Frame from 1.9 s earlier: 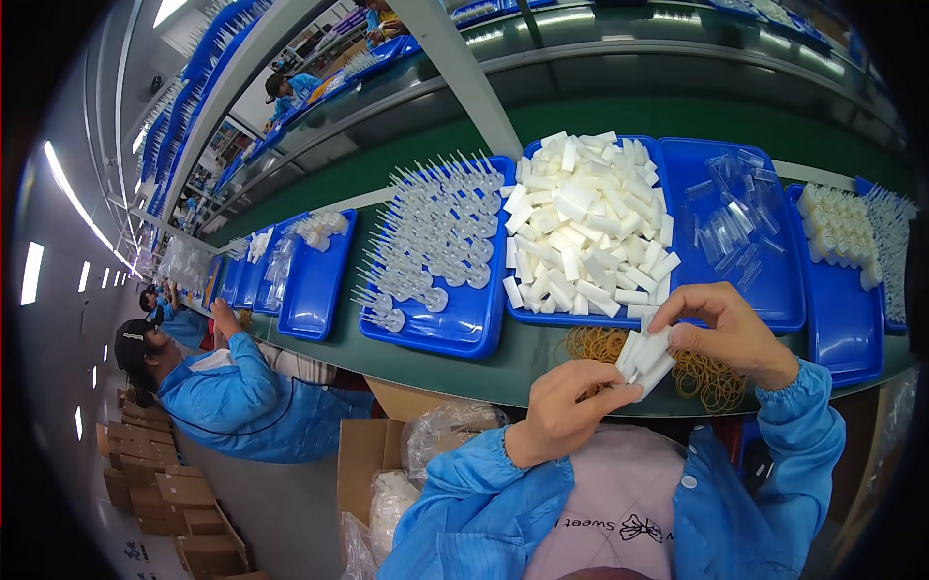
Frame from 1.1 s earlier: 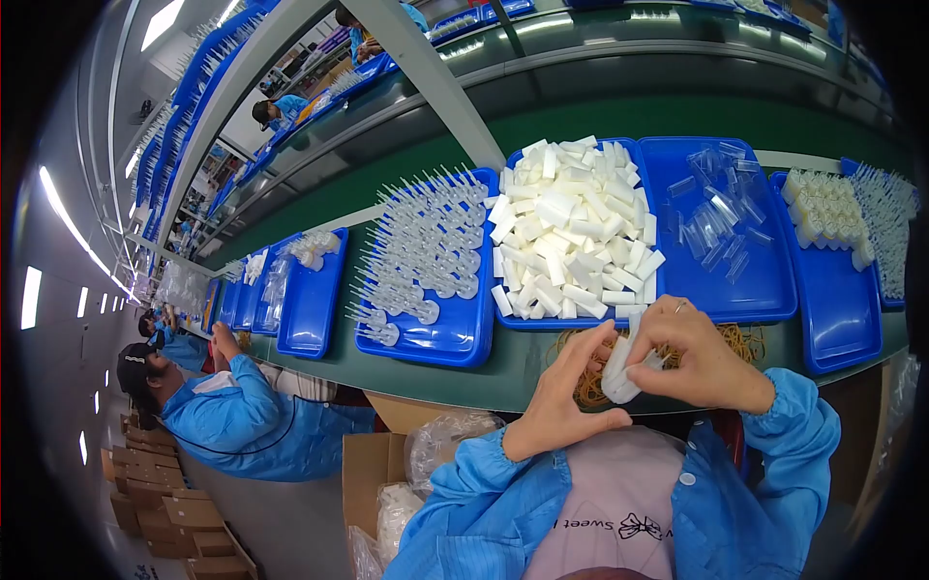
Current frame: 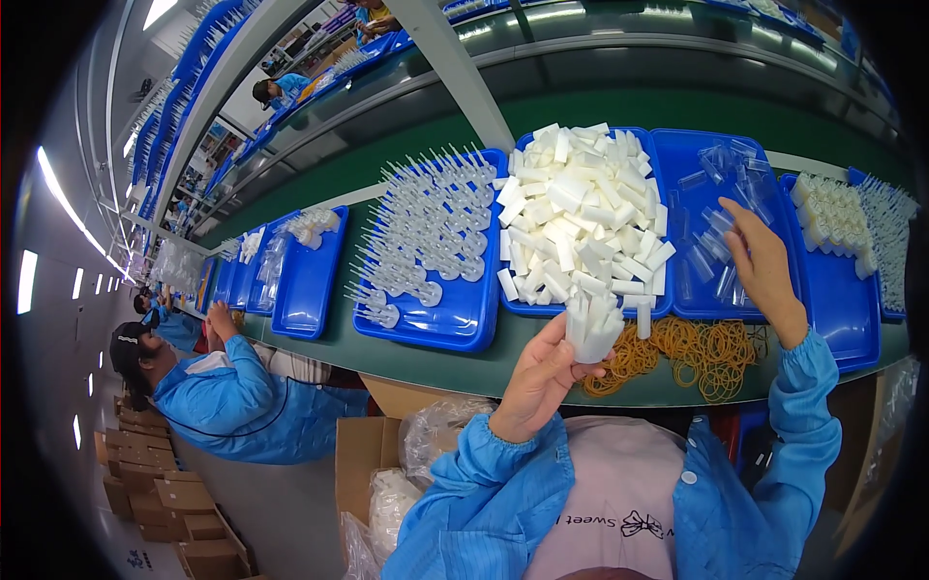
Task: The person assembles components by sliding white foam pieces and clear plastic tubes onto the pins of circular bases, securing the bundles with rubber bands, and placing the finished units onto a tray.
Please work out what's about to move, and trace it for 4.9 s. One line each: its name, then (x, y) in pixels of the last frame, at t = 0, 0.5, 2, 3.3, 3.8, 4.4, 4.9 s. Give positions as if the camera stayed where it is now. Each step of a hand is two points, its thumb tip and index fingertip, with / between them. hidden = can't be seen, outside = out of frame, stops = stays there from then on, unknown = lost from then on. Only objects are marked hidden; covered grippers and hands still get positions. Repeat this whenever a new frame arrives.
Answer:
pinned circular base with white foam pieces: (592, 328) (616, 326) (619, 336) (608, 331) (612, 338) (615, 330) (629, 320)
clear plastic tube: hidden (682, 292) (664, 310) (655, 327) (657, 334) (652, 334) (675, 315)
left hand: (568, 342)/(587, 307) (585, 347)/(589, 302) (604, 362)/(600, 318) (608, 343)/(607, 320) (613, 350)/(612, 325) (613, 355)/(613, 328) (607, 342)/(599, 304)
right hand: (730, 236)/(727, 212) (686, 308)/(681, 274) (668, 329)/(664, 291) (657, 338)/(659, 313) (661, 342)/(662, 316) (667, 327)/(668, 326) (682, 318)/(689, 297)

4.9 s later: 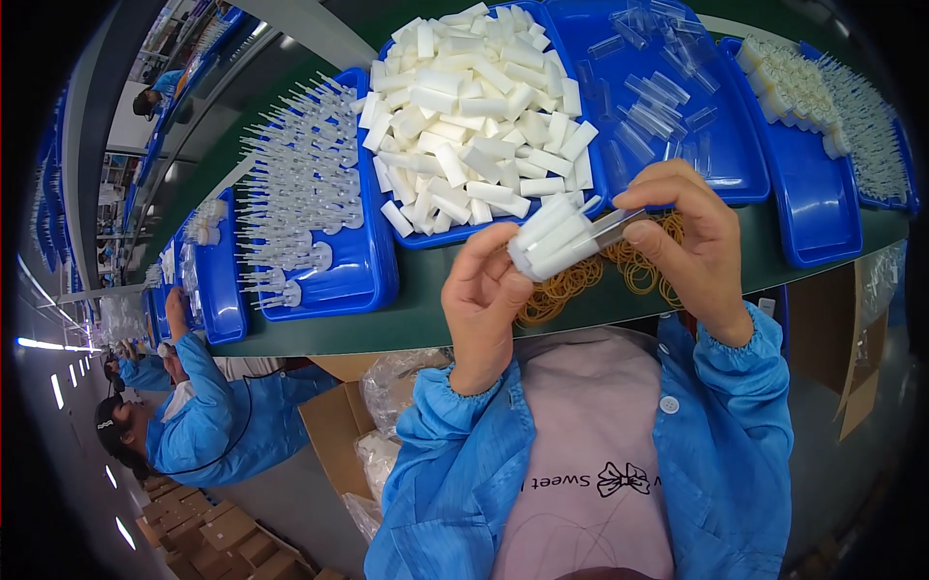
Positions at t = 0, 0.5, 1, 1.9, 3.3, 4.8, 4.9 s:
pinned circular base with white foam pieces: (553, 241) (572, 265) (572, 261) (561, 261) (574, 266) (596, 290) (601, 290)
clear plastic tube: (615, 228) hidden hidden hidden (665, 214) (649, 266) (655, 259)
left hand: (528, 278)/(510, 226) (547, 300)/(530, 252) (549, 299)/(527, 243) (539, 305)/(520, 255) (541, 312)/(535, 242) (572, 336)/(581, 284) (575, 336)/(588, 288)
right hand: (626, 230)/(632, 202) (609, 295)/(631, 279) (614, 280)/(626, 261) (609, 274)/(595, 248) (678, 233)/(681, 147) (669, 283)/(676, 222) (671, 279)/(676, 216)

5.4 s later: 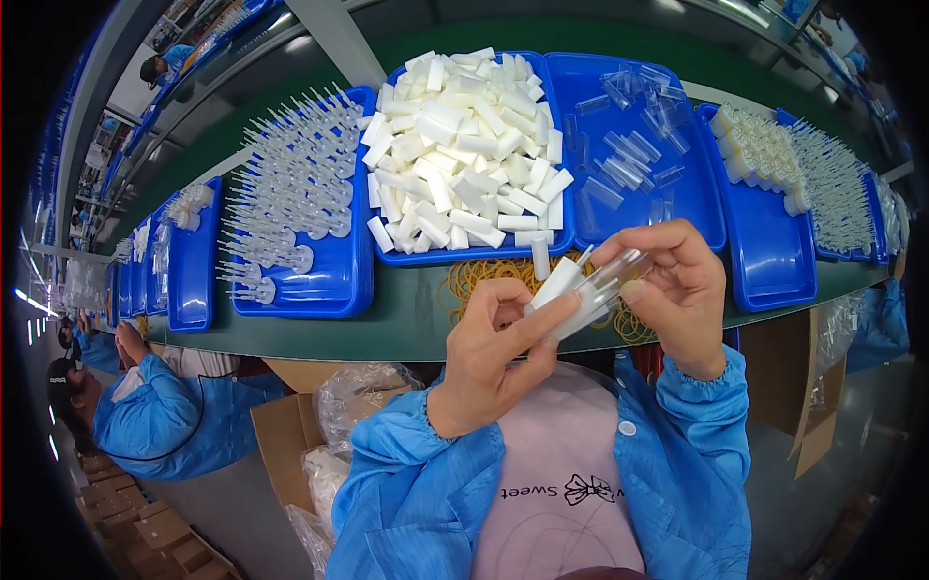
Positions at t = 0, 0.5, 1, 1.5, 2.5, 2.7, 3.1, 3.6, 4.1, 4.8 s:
pinned circular base with white foam pieces: (563, 299) (557, 292) (528, 273) (541, 280) (539, 280) (540, 286) (550, 291) (558, 291) (563, 300) (571, 317)
clear plastic tube: (613, 277) (617, 268) (591, 271) (584, 288) (564, 302) (557, 306) (570, 309) (582, 306) (589, 316) (591, 338)
clear plastic tube: (656, 212) (656, 212) (656, 212) (656, 212) (656, 212) (656, 211) (656, 211) (631, 244) (615, 258) (608, 273)
left hand: (545, 343)/(570, 301) (535, 333)/(526, 279) (509, 312)/(485, 261) (513, 312)/(504, 260) (505, 306)/(507, 259) (496, 299)/(515, 265) (518, 315)/(515, 263) (534, 329)/(532, 271) (539, 341)/(537, 283) (548, 358)/(561, 304)
right hand: (624, 290)/(621, 237) (631, 282)/(630, 229) (618, 271)/(613, 250) (615, 286)/(615, 268) (653, 227)/(651, 190) (647, 207)/(665, 192) (640, 220)/(650, 203) (651, 255)/(673, 179) (635, 271)/(651, 209) (624, 308)/(630, 254)

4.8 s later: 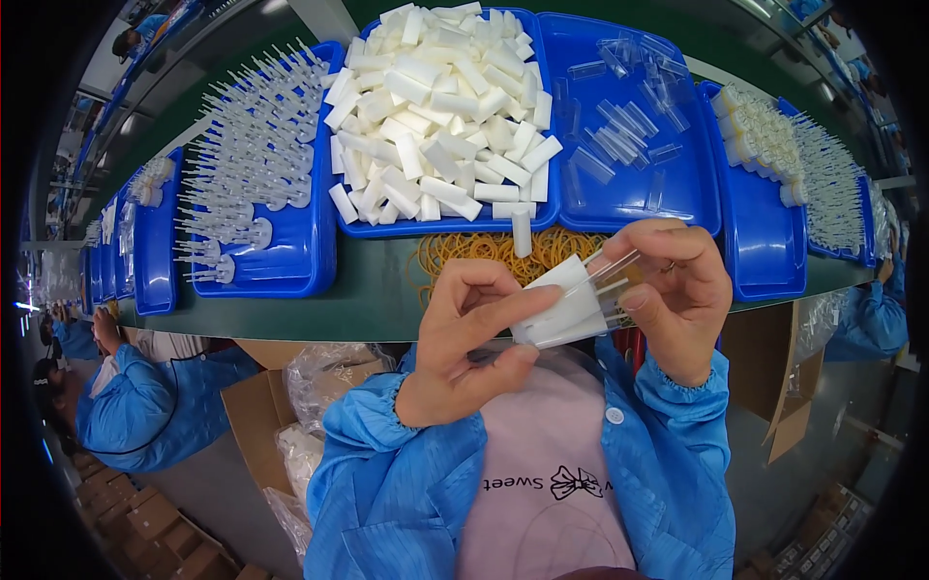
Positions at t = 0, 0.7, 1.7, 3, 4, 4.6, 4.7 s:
pinned circular base with white foam pieces: (559, 306) (539, 295) (532, 279) (566, 275) (529, 252) (536, 261) (538, 265)
clear plastic tube: (581, 331) (564, 317) (554, 299) hidden hidden hidden hidden
clear plastic tube: (617, 274) (588, 271) (571, 264) (591, 283) hidden hidden hidden
left hand: (530, 350)/(548, 292) (533, 322)/(538, 274) (521, 285)/(523, 261) (544, 321)/(525, 266) (503, 290)/(483, 241) (520, 307)/(509, 247) (525, 308)/(520, 256)
right hand: (621, 302)/(632, 241) (623, 276)/(629, 254) (601, 265)/(612, 227) (596, 293)/(639, 223) (603, 184)/(613, 168) (602, 182)/(605, 158) (585, 174)/(591, 154)

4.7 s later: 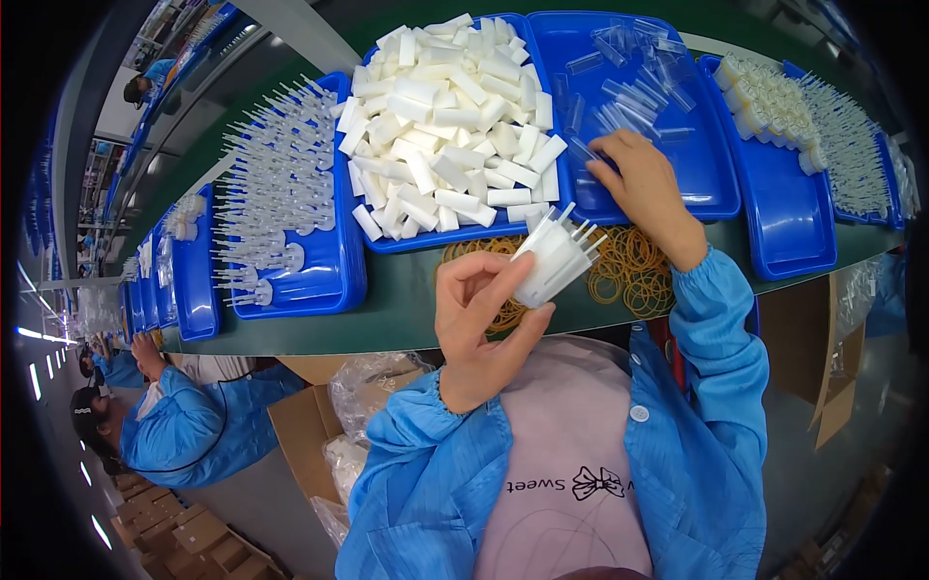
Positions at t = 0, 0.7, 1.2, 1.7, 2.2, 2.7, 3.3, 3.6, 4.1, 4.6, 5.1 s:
pinned circular base with white foam pieces: (549, 262) (551, 278) (555, 292) (559, 288) (563, 298) (555, 280) (574, 271) (588, 271) (565, 245) (555, 238) (540, 233)
clear plastic tube: hidden (657, 223) (641, 260) (633, 264) (638, 275) (626, 275) (649, 255) (636, 231) (581, 231) (569, 230) hidden
left hand: (543, 306)/(528, 256) (539, 322)/(520, 260) (541, 335)/(530, 279) (541, 334)/(532, 279) (546, 343)/(544, 296) (543, 325)/(505, 249) (558, 327)/(524, 272) (562, 320)/(534, 269) (542, 290)/(539, 256) (546, 284)/(526, 255) (541, 281)/(510, 248)
right hand: (595, 168)/(598, 146) (667, 232)/(673, 173) (648, 271)/(658, 223) (639, 285)/(645, 233) (639, 301)/(654, 242) (627, 299)/(637, 242) (622, 301)/(678, 211) (572, 311)/(652, 187) (569, 286)/(586, 192) (568, 281)/(566, 196) (566, 276)/(556, 198)

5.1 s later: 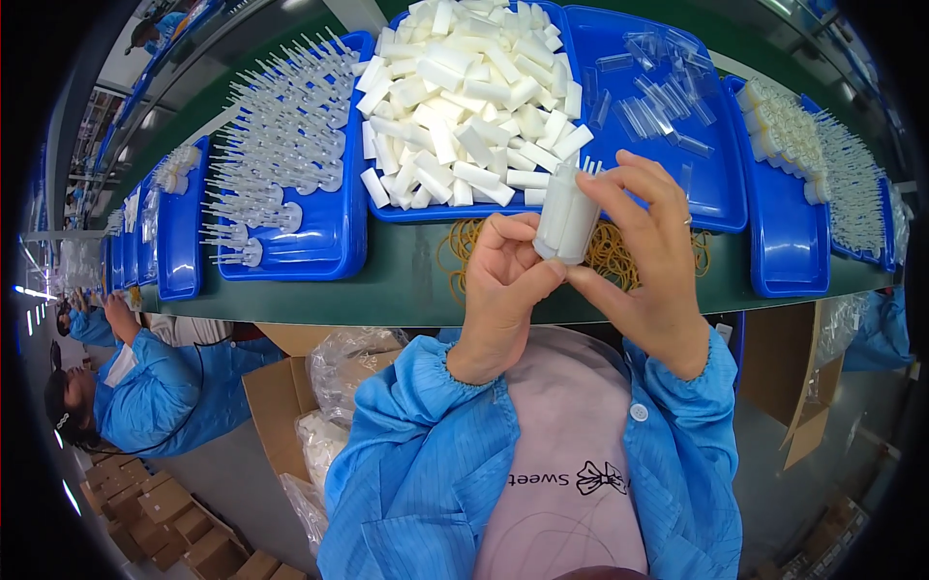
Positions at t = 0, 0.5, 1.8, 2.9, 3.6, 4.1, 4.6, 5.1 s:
pinned circular base with white foam pieces: (566, 217) (560, 236) (513, 211) (533, 252) (564, 260) (586, 265) (585, 276) (556, 275)
clear plastic tube: hidden hidden (651, 166) (612, 230) (620, 246) (603, 213) (591, 256) hidden
left hand: (559, 267)/(531, 230) (537, 285)/(515, 233) (484, 245)/(476, 183) (534, 299)/(505, 241) (558, 305)/(540, 206) (573, 252)/(602, 234) (560, 261)/(606, 250) (556, 266)/(600, 243)
right hand: (585, 264)/(594, 183) (604, 255)/(589, 218) (669, 161)/(670, 131) (607, 252)/(631, 207) (629, 265)/(648, 216) (601, 318)/(628, 169) (592, 307)/(599, 225) (577, 318)/(570, 234)

